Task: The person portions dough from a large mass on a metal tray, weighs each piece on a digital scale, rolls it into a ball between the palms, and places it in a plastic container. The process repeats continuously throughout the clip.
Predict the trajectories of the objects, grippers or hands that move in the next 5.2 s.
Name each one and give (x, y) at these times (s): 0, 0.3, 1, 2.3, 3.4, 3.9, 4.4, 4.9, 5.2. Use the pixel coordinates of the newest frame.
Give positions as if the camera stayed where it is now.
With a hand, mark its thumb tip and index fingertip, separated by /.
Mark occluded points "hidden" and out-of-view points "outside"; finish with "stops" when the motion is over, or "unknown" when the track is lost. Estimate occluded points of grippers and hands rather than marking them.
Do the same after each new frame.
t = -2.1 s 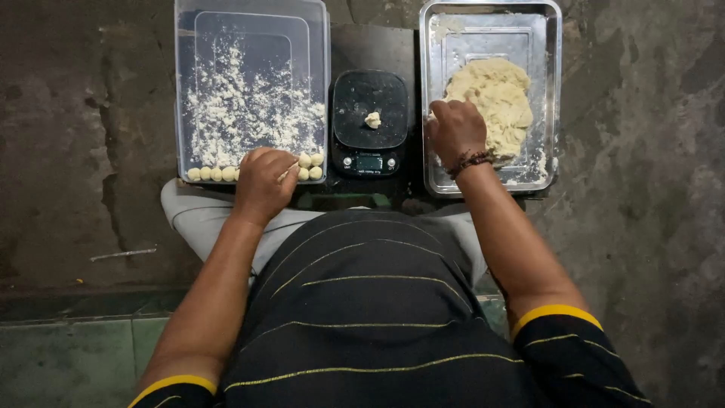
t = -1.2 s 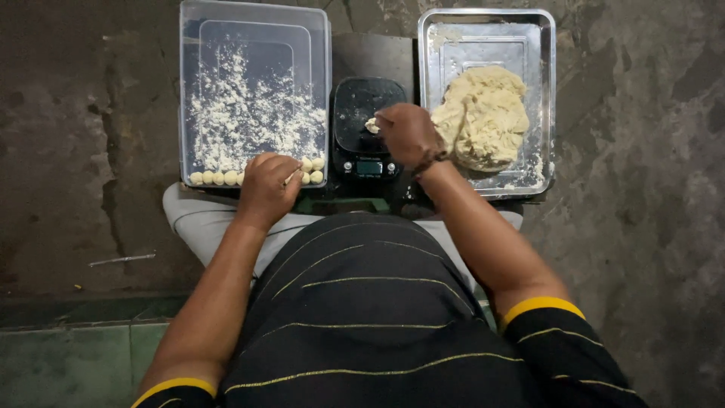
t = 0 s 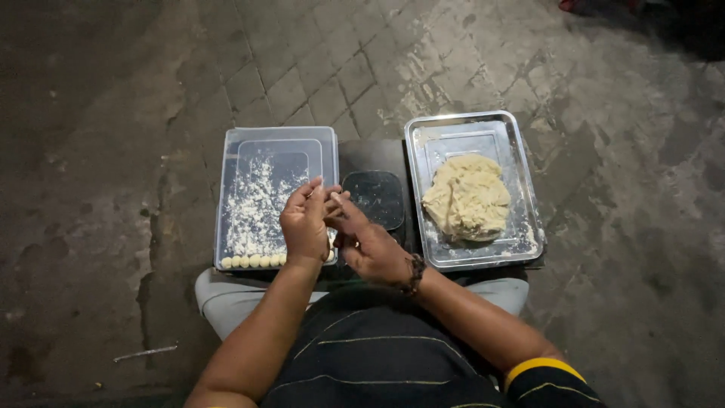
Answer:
small pale dough piece: (346, 213) (324, 223) hidden hidden hidden hidden hidden hidden hidden
left hand: (315, 189)/(316, 179) (319, 190)/(321, 183) (313, 192)/(327, 188) (409, 277)/(406, 177) (400, 263)/(395, 195) (416, 254)/(404, 182) (391, 203)/(395, 170) (425, 275)/(421, 195) (410, 256)/(401, 183)
right hand: (344, 243)/(333, 190) (349, 252)/(331, 196) (343, 279)/(325, 221) (416, 294)/(417, 197) (377, 252)/(383, 182) (384, 185)/(355, 196) (442, 207)/(415, 215) (458, 236)/(432, 243) (415, 229)/(379, 244)

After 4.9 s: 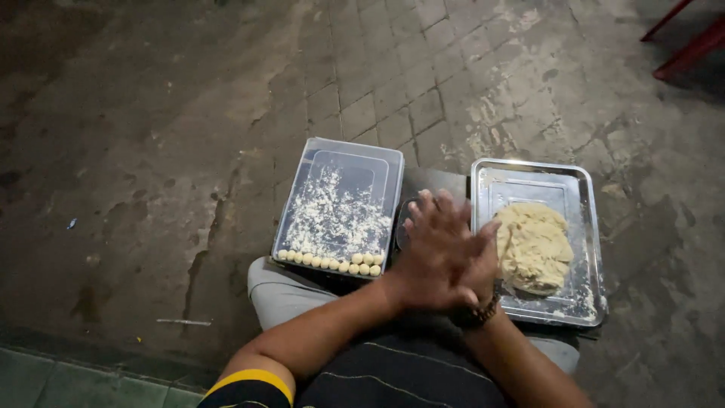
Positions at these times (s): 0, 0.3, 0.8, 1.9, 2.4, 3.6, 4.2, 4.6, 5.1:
left hand: (484, 309)/(495, 230) (470, 287)/(476, 216) (478, 317)/(495, 239) (453, 276)/(459, 206) (480, 321)/(494, 242) (459, 268)/(456, 200) (459, 268)/(463, 201) (470, 279)/(474, 209) (477, 312)/(490, 236)
right hand: (511, 283)/(483, 285) (477, 263)/(439, 270) (474, 229)/(427, 246) (465, 243)/(419, 232) (496, 222)/(445, 206) (475, 229)/(417, 209) (460, 231)/(414, 222) (479, 226)/(432, 216) (457, 215)/(419, 201)

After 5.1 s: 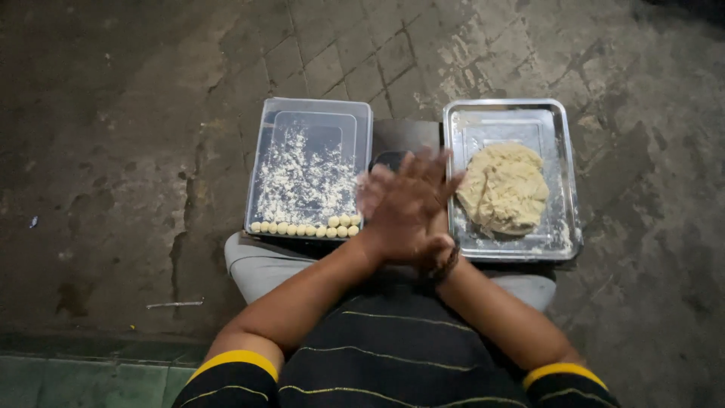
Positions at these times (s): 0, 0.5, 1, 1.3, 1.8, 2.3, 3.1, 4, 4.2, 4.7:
left hand: (457, 256)/(467, 178) (450, 232)/(449, 157) (462, 247)/(468, 173) (460, 245)/(470, 174) (439, 215)/(437, 148) (447, 227)/(452, 158) (403, 211)/(400, 202) (326, 227)/(326, 227) (329, 225)/(327, 226) (332, 220)/(334, 211)
right hand: (428, 157)/(389, 147) (458, 191)/(414, 167) (432, 183)/(398, 162) (417, 167)/(390, 149) (417, 185)/(397, 167) (399, 179)/(386, 163) (420, 176)/(381, 172) (523, 188)/(516, 185) (552, 198)/(559, 198) (519, 220)/(525, 210)

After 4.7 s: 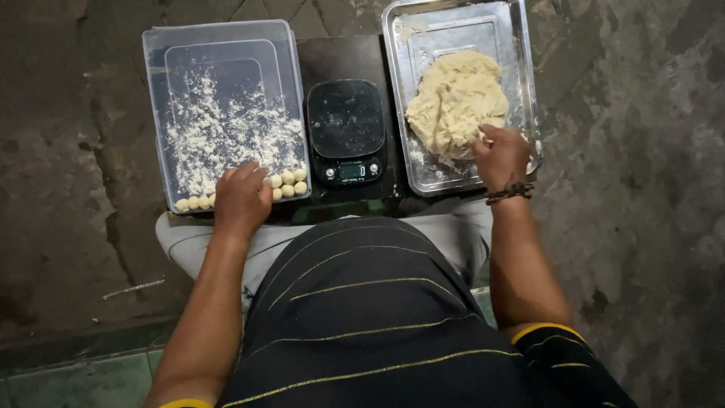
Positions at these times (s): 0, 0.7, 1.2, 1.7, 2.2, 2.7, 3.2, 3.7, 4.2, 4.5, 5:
small pale dough piece: hidden hidden hidden hidden (504, 121) (459, 111) (341, 135) (348, 132) stops
left hand: (269, 181)/(268, 171) (278, 178)/(277, 171) (274, 178)/(274, 173) (283, 178)/(282, 172) (280, 179)/(279, 175) (282, 177)/(281, 173) (278, 184)/(278, 180) (283, 184)/(282, 179) stops
right hand: (474, 142)/(480, 128) (474, 152)/(470, 135) (492, 131)/(495, 119) (475, 132)/(476, 144) (501, 122)/(513, 116) (451, 108)/(458, 96) (341, 137)/(345, 127) (359, 129)/(359, 118) (408, 123)/(409, 119) (387, 129)/(385, 122) (362, 131)/(352, 112)

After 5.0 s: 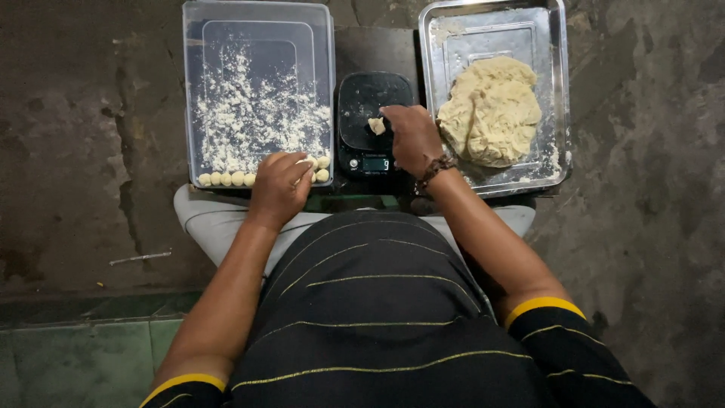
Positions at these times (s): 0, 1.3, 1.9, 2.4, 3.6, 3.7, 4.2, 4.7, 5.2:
small pale dough piece: (376, 126) (365, 153) (362, 164) (358, 160) (387, 142) (393, 141) hidden hidden hidden
left hand: (313, 171)/(313, 167) (374, 160)/(372, 142) (371, 168)/(371, 159) (361, 163)/(363, 152) (395, 156)/(394, 131) (398, 161)/(394, 132) (356, 99)/(367, 83) (425, 174)/(440, 92) (442, 207)/(450, 108)
right hand: (390, 126)/(383, 106) (372, 148)/(375, 142) (394, 166)/(391, 163) (494, 146)/(494, 124) (388, 139)/(395, 135) (392, 142)/(403, 135) (375, 161)/(358, 148) (465, 115)/(402, 69) (442, 115)/(382, 90)

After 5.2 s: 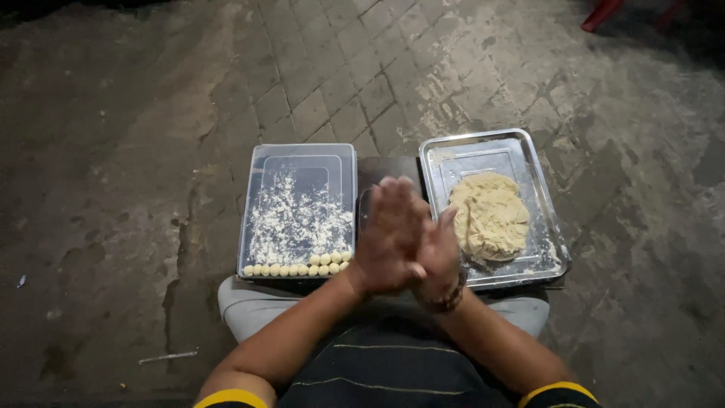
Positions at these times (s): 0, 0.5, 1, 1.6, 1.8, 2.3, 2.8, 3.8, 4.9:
left hand: (432, 278)/(428, 204) (444, 298)/(453, 228) (421, 260)/(420, 192) (444, 297)/(454, 225) (425, 260)/(422, 192) (446, 298)/(450, 222) (437, 279)/(440, 210) (445, 296)/(452, 226) (443, 294)/(450, 222)
right hand: (429, 212)/(385, 196) (423, 180)/(375, 176) (410, 190)/(366, 199) (414, 176)/(365, 182) (426, 197)/(375, 200) (452, 191)/(396, 173) (429, 187)/(379, 194) (430, 188)/(380, 192) (427, 193)/(378, 193)

